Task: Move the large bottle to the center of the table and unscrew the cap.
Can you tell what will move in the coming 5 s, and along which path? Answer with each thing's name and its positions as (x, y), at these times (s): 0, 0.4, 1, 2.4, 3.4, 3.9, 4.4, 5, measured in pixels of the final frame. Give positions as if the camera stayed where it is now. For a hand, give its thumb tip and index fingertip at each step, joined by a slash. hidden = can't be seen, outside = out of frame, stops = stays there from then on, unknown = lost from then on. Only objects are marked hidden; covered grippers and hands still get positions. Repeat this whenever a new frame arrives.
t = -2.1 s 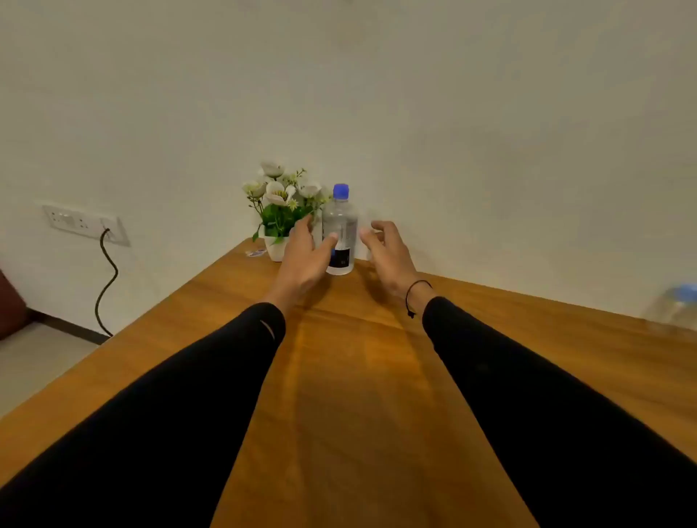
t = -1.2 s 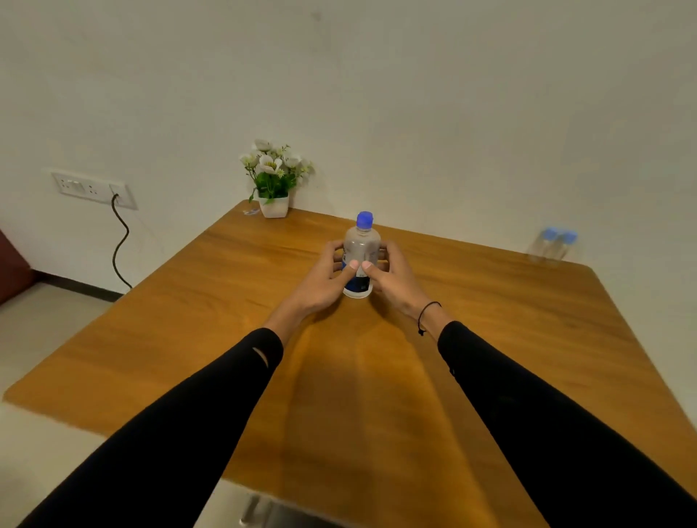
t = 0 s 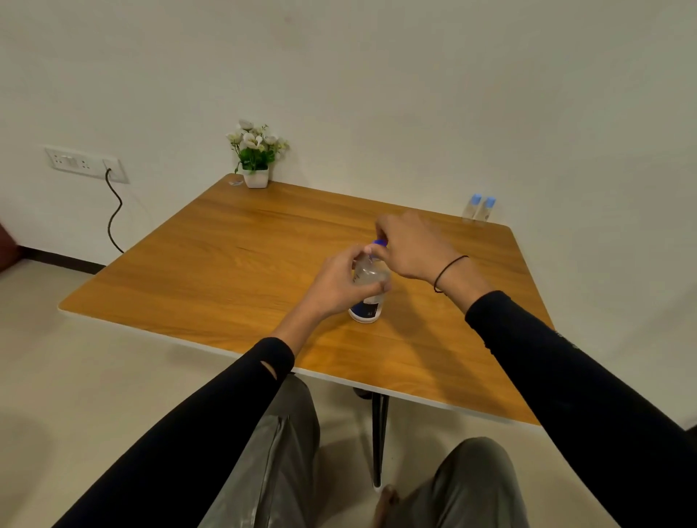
right hand: (363, 245)/(383, 242) (357, 254)/(369, 227) (377, 252)/(371, 246) (362, 246)/(373, 228) (365, 253)/(364, 234) (351, 245)/(366, 228) (366, 244)/(372, 241) (372, 239)/(359, 231)

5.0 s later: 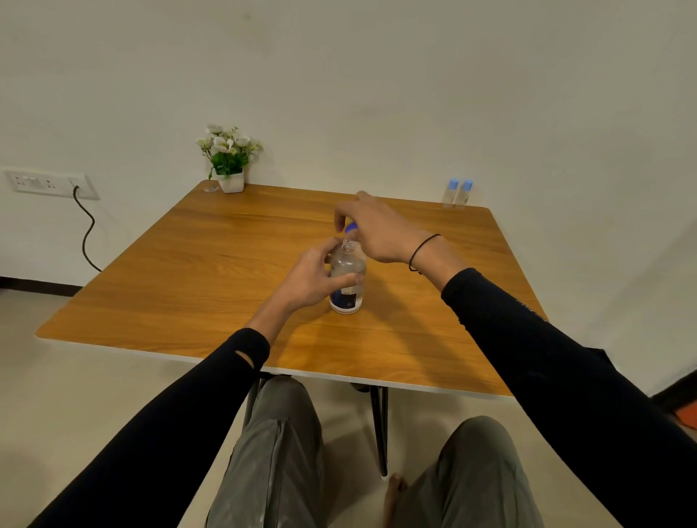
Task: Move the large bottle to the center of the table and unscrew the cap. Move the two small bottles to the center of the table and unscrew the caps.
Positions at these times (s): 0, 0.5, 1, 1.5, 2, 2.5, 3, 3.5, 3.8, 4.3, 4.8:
large clear bottle with dark label: (347, 279) (300, 261) stops
dark blue bottle cap: (351, 229) (349, 278) (353, 285) stops
small clear bottle: (449, 195) (449, 195) (449, 195) (449, 195) (449, 195) (449, 195) (450, 194) (444, 211) (434, 246) (416, 293) (406, 302)
small clear bottle: (463, 196) (463, 196) (463, 196) (463, 196) (463, 196) (463, 196) (464, 196) (465, 214) (462, 249) (444, 298) (439, 305)
light blue small cap: (453, 184) (453, 184) (453, 184) (453, 184) (453, 184) (453, 184) (454, 183) (448, 199) (439, 230) (421, 277) (411, 286)
light blue small cap: (467, 185) (467, 185) (467, 185) (467, 185) (467, 185) (467, 185) (468, 185) (470, 200) (467, 232) (448, 281) (443, 289)
left hand: (364, 277)/(354, 243) (313, 260)/(300, 226) (294, 253)/(267, 233) (372, 282)/(365, 280) (429, 238)/(419, 235) (446, 205)/(432, 200) (456, 196)/(444, 187) (448, 212)/(439, 205) (439, 246)/(429, 238) (419, 297)/(408, 282) (416, 308)/(396, 284)
right hand: (352, 233)/(339, 226) (350, 284)/(351, 280) (355, 294)/(364, 274) (389, 281)/(401, 268) (447, 249)/(457, 245) (462, 212)/(473, 209) (457, 200)/(470, 193) (459, 220)/(467, 214) (454, 253)/(465, 245) (433, 305)/(445, 294) (433, 313)/(452, 292)

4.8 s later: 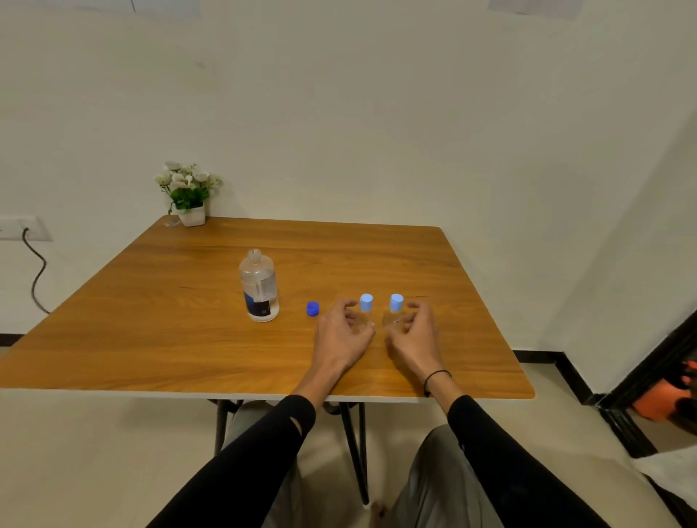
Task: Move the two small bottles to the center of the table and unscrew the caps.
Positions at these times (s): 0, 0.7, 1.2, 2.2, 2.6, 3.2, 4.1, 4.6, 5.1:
small clear bottle: (364, 317) (333, 315) (329, 320) (326, 319) (325, 322) (323, 319) stops
light blue small cap: (366, 302) (338, 303) (333, 304) (331, 303) (328, 308) (326, 304) (335, 296) stops
left hand: (373, 322)/(354, 301) (345, 310)/(340, 302) (333, 319)/(330, 305) (330, 323)/(332, 314) (333, 321)/(328, 305) (334, 321)/(327, 305) (327, 318)/(308, 292) (334, 319)/(309, 295) (328, 317)/(303, 295)
right hand: (391, 326)/(406, 304) (337, 291)/(345, 296) (329, 314)/(318, 297) (323, 308)/(332, 291) (327, 302)/(334, 293) (331, 312)/(324, 302) (342, 296)/(342, 293) (355, 277)/(352, 259) (381, 303)/(387, 300)

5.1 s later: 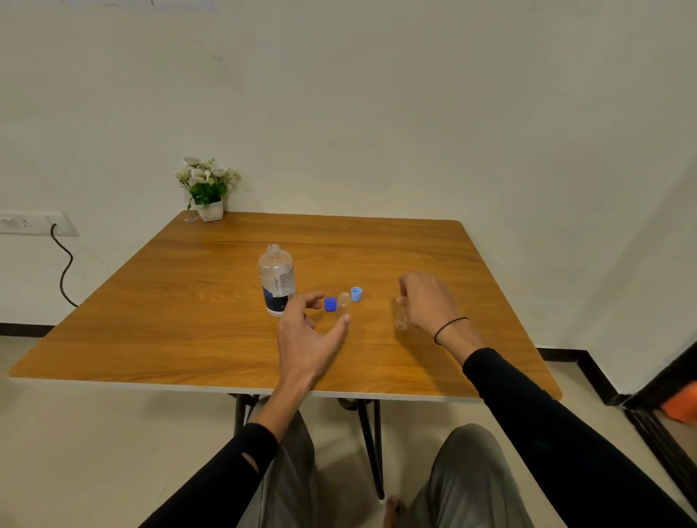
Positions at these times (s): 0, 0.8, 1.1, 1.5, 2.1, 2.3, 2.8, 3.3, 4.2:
light blue small cap: (414, 297) (410, 298) (410, 300) (402, 297) (399, 297) (401, 295) (405, 295) (401, 297) (419, 293)
left hand: (347, 314)/(321, 291) (407, 320)/(407, 310) (408, 319)/(408, 311) (404, 318)/(401, 304) (397, 319)/(395, 309) stops
right hand: (400, 299)/(406, 297) (391, 307)/(407, 303) (401, 319)/(399, 316) (393, 302)/(396, 295) (379, 301)/(389, 268) (393, 297)/(396, 294) (394, 296)/(396, 296) (396, 297)/(392, 300) (417, 295)/(411, 285)

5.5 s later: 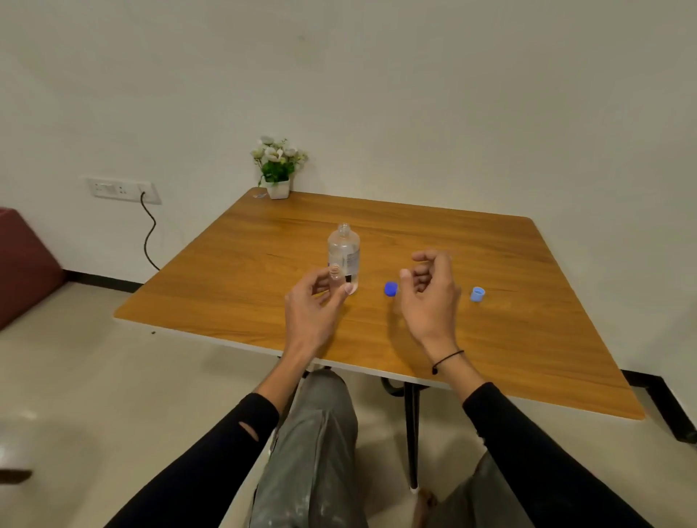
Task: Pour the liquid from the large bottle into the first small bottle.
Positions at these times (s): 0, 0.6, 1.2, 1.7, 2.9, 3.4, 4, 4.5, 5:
large clear bottle with dark label: (344, 259) (341, 258) (321, 277) (319, 286) stops
small clear bottle: (335, 281) (293, 278) (282, 277) (282, 287) (283, 294) (283, 294) stops
left hand: (349, 286)/(335, 268) (307, 283)/(295, 265) (294, 283)/(285, 262) (294, 292)/(285, 271) (293, 298)/(285, 276) (293, 297)/(285, 276) (293, 298)/(284, 277) (295, 301)/(287, 278) (296, 301)/(289, 278)
right hand: (407, 271)/(416, 258) (325, 262)/(355, 235) (313, 296)/(314, 251) (316, 305)/(307, 261) (317, 309)/(304, 266) (318, 309)/(305, 265) (320, 306)/(303, 266) stops

